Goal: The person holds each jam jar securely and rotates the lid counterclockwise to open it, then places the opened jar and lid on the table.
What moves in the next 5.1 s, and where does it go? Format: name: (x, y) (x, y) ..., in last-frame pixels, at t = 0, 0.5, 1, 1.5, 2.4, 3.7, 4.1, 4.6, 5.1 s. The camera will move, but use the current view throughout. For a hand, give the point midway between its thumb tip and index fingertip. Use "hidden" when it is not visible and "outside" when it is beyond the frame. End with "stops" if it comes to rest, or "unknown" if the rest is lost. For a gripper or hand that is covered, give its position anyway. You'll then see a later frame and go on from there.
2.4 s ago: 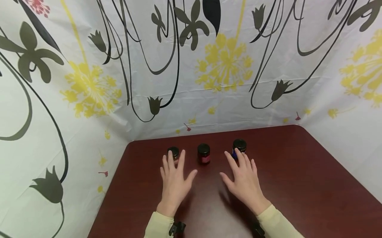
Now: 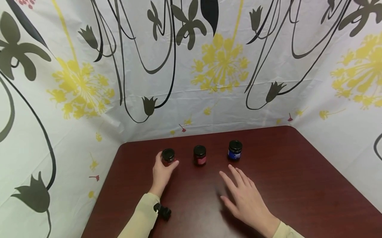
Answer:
small glass jam jar with red label: (169, 158) (169, 158) (168, 158) (170, 157) (176, 157) (185, 158) (187, 159) stops
black jar lid with white underside: (168, 153) (168, 154) (168, 153) (170, 152) (177, 151) (188, 150) (191, 153) stops
left hand: (174, 156) (174, 157) (174, 157) (176, 156) (182, 155) (191, 157) (194, 159) stops
right hand: (224, 184) (226, 182) (226, 178) (225, 172) (225, 167) (227, 149) (222, 145) (218, 139) (211, 139)

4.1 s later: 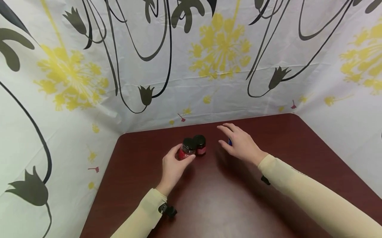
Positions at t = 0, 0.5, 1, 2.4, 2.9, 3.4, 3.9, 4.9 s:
black jar lid with white underside: (189, 143) (189, 142) (190, 143) (194, 141) (195, 142) (196, 143) (197, 144) (199, 147)
left hand: (193, 149) (193, 149) (193, 149) (197, 148) (198, 149) (200, 149) (200, 151) (201, 154)
right hand: (222, 135) (217, 129) (210, 130) (202, 136) (201, 140) (201, 143) (201, 145) (203, 149)

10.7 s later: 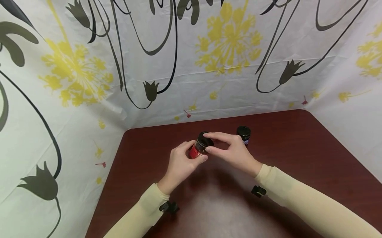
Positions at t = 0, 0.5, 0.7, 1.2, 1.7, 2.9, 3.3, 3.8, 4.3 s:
small glass jam jar with red label: (199, 149) (199, 152) (199, 152) (199, 154) (200, 155) (200, 158) stops
black jar lid with white underside: (205, 141) (206, 144) (205, 145) (206, 147) (207, 149) (207, 152) stops
left hand: (207, 149) (209, 152) (208, 152) (209, 154) (210, 155) (210, 158) stops
right hand: (210, 143) (208, 144) (208, 145) (207, 146) (208, 147) (209, 151) (209, 149) (208, 149) (207, 152)

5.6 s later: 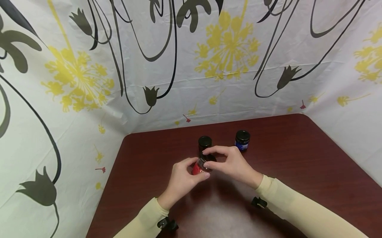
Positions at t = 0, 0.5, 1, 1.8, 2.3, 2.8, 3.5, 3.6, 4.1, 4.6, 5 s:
small glass jam jar with red label: (199, 167) (199, 166) (199, 167) (198, 168) (196, 171) (195, 171) (194, 171) (194, 170) (192, 169) (189, 167) (185, 167)
left hand: (210, 166) (211, 166) (210, 167) (209, 169) (206, 171) (205, 171) (203, 171) (203, 171) (199, 169) (196, 167) (193, 168)

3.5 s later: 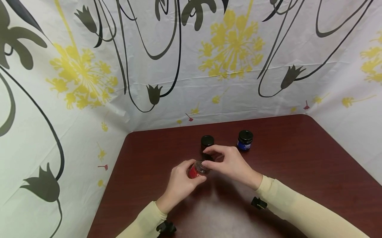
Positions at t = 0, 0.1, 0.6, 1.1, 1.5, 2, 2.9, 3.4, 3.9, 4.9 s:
small glass jam jar with red label: (197, 170) (197, 169) (195, 167) (191, 166) (188, 166) (184, 167) (180, 166) (176, 165) (173, 164) (170, 160)
black jar lid with white underside: (207, 161) (208, 160) (210, 159) (212, 159) (215, 160) (219, 161) (233, 165) (239, 166) (245, 165) (256, 165)
left hand: (206, 170) (206, 170) (202, 168) (199, 166) (196, 166) (192, 166) (186, 166) (183, 165) (181, 164) (178, 159)
right hand: (207, 158) (207, 158) (209, 159) (212, 159) (214, 161) (221, 163) (237, 165) (243, 165) (251, 166) (263, 166)

